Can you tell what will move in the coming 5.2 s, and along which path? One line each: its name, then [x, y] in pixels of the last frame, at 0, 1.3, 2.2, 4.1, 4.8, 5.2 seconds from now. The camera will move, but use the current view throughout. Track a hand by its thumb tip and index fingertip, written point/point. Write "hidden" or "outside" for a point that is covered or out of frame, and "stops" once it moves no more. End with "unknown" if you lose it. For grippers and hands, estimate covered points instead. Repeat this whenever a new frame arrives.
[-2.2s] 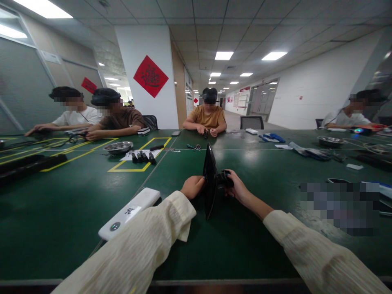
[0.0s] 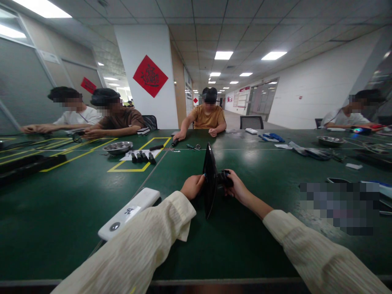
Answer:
glossy black panel: [210, 180] [210, 181] [210, 180] [204, 187] [206, 189] [210, 185]
black mounting bracket: [224, 180] [224, 180] [224, 180] [219, 173] [210, 169] [210, 170]
right hand: [227, 175]/[223, 171] [227, 175]/[222, 171] [226, 175]/[222, 172] [218, 173]/[219, 162] [204, 177]/[209, 159] [191, 200]/[186, 188]

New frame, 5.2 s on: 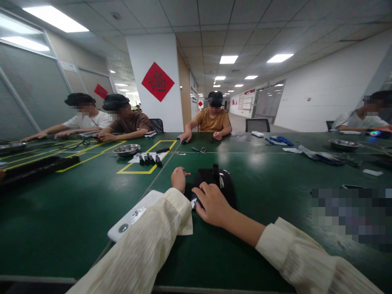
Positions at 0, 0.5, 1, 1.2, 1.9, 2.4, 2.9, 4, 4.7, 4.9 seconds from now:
glossy black panel: [217, 189] [218, 187] [236, 183] [245, 180] [278, 173] [286, 173] [293, 174] stops
black mounting bracket: [216, 173] [218, 173] [236, 169] [245, 167] [279, 162] [286, 162] [294, 162] hidden hidden [290, 153]
left hand: [182, 169]/[184, 171] [185, 170]/[187, 172] [188, 170]/[189, 173] [188, 171]/[189, 173] [189, 171]/[190, 173] stops
right hand: [197, 204]/[193, 191] [196, 211]/[191, 199] [213, 193]/[212, 186] [224, 188]/[222, 172] [259, 174]/[262, 165] [267, 174]/[269, 166] [278, 174]/[275, 170] unknown

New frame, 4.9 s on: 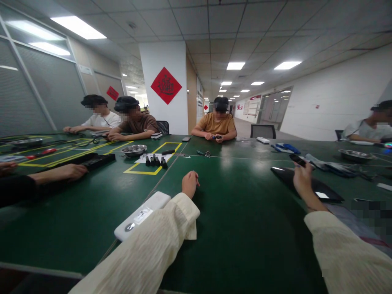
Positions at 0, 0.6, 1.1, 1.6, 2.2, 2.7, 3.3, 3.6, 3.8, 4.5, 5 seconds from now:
glossy black panel: [306, 184] [306, 184] [306, 184] [304, 183] [304, 182] [303, 176] [241, 180] [247, 185] [239, 195] [236, 198] [236, 198]
black mounting bracket: [298, 162] [213, 183] [205, 187] stops
right hand: [293, 166]/[287, 162] [220, 196]/[212, 190] [248, 176]/[246, 168] [281, 183]/[296, 176] [285, 183]/[298, 181] [282, 178]/[298, 175] [228, 190]/[239, 182] [231, 187]/[246, 181] [234, 181]/[242, 183] [276, 178]/[278, 171] [291, 183]/[291, 183]

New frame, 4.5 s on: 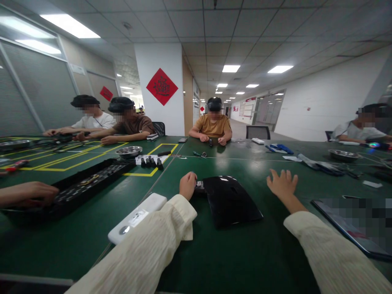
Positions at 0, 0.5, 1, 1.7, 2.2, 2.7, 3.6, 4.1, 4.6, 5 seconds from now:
glossy black panel: [231, 199] [231, 199] [231, 199] [231, 199] [231, 199] [231, 199] [231, 201] [232, 201] [232, 201] [241, 179]
black mounting bracket: [200, 187] [200, 187] [200, 187] [200, 187] [199, 188] [200, 190] [235, 179] [234, 179] [236, 182] [256, 177]
right hand: [270, 177]/[272, 171] [284, 183]/[284, 182] [266, 173]/[265, 166] [205, 222]/[196, 211] [199, 201]/[196, 189] [199, 192]/[198, 186] [232, 177]/[227, 169] [229, 176]/[227, 173] [231, 176]/[230, 175] [256, 173]/[251, 173]

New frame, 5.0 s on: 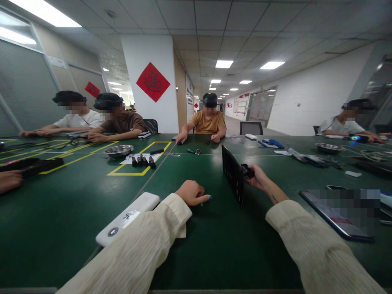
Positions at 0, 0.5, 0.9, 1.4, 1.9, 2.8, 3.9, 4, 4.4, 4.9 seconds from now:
glossy black panel: [233, 175] [223, 177] [219, 180] [218, 180] [209, 184] [208, 178] [205, 181] stops
black mounting bracket: [246, 171] [238, 175] [236, 178] [234, 182] [223, 182] [220, 178] [217, 178] stops
left hand: [210, 197]/[198, 200] [209, 190]/[198, 198] [192, 166]/[193, 178] [201, 173]/[198, 184] [205, 178]/[205, 188] [205, 173]/[207, 183] [203, 174]/[204, 187] [203, 175]/[204, 187] [201, 177]/[203, 185] [202, 179]/[204, 184]
right hand: [247, 168]/[242, 168] [238, 171]/[234, 173] [230, 175]/[228, 179] [231, 177]/[227, 176] [226, 179]/[220, 178] [225, 174]/[223, 177] [223, 172]/[218, 176] [224, 173]/[218, 177] [223, 174]/[218, 177] [223, 173]/[218, 173]

